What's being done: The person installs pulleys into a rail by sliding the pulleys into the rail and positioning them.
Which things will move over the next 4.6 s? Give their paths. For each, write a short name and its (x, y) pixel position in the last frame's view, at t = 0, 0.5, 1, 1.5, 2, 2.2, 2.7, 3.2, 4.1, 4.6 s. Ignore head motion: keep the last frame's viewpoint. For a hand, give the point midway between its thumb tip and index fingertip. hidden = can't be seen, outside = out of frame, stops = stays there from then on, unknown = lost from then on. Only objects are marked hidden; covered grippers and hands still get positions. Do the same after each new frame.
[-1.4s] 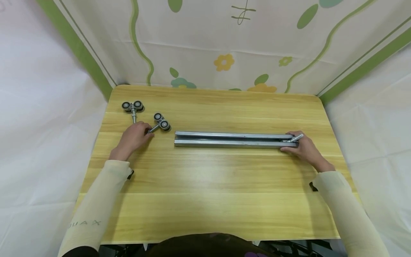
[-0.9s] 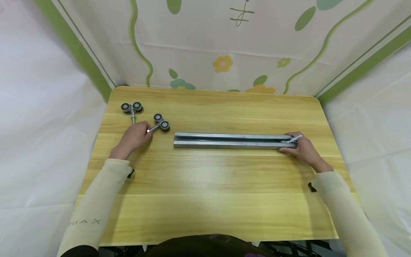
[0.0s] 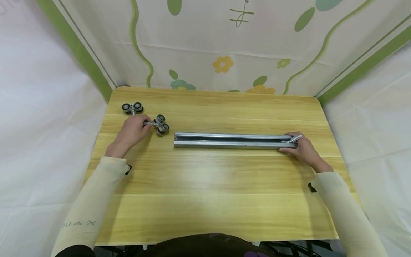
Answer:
metal four-wheel pulley with bolt: (159, 125) (157, 129) (158, 129) (159, 129) (159, 129) (158, 129) (158, 131) (161, 135) (165, 140) (168, 141)
left hand: (149, 124) (154, 123) (157, 124) (155, 125) (155, 125) (155, 124) (155, 126) (158, 131) (165, 136) (166, 138)

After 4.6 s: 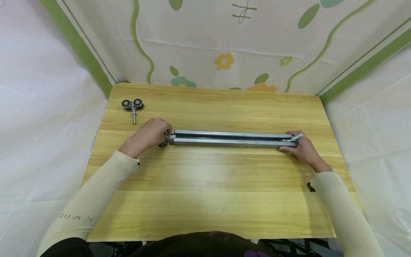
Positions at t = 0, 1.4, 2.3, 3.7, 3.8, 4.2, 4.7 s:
metal four-wheel pulley with bolt: (168, 138) (182, 136) (197, 136) (222, 137) (225, 137) (231, 137) (238, 138)
left hand: (166, 136) (180, 133) (192, 133) (221, 132) (223, 132) (231, 133) (237, 133)

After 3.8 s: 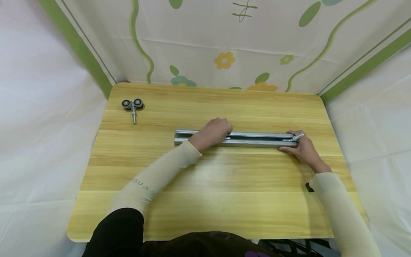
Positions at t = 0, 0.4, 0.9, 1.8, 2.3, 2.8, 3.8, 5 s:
metal four-wheel pulley with bolt: (225, 137) (232, 137) (238, 138) (244, 138) stops
left hand: (223, 132) (232, 133) (238, 133) (243, 134) (246, 137) (247, 132) (187, 105) (131, 118)

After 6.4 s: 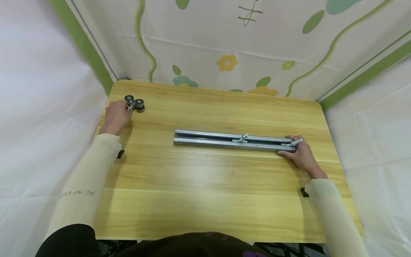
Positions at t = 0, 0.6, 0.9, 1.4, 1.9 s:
metal four-wheel pulley with bolt: (134, 105) (137, 105) (141, 111) stops
left hand: (123, 112) (125, 105) (128, 104) (134, 103) (134, 102)

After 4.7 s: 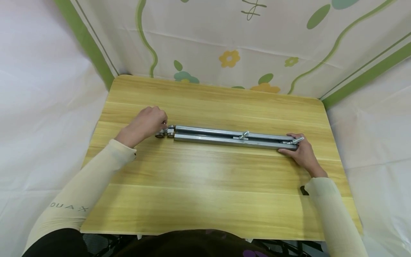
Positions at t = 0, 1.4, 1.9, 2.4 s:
metal four-wheel pulley with bolt: (165, 131) (174, 133) (180, 132) (185, 133)
left hand: (164, 129) (173, 131) (177, 131) (183, 131)

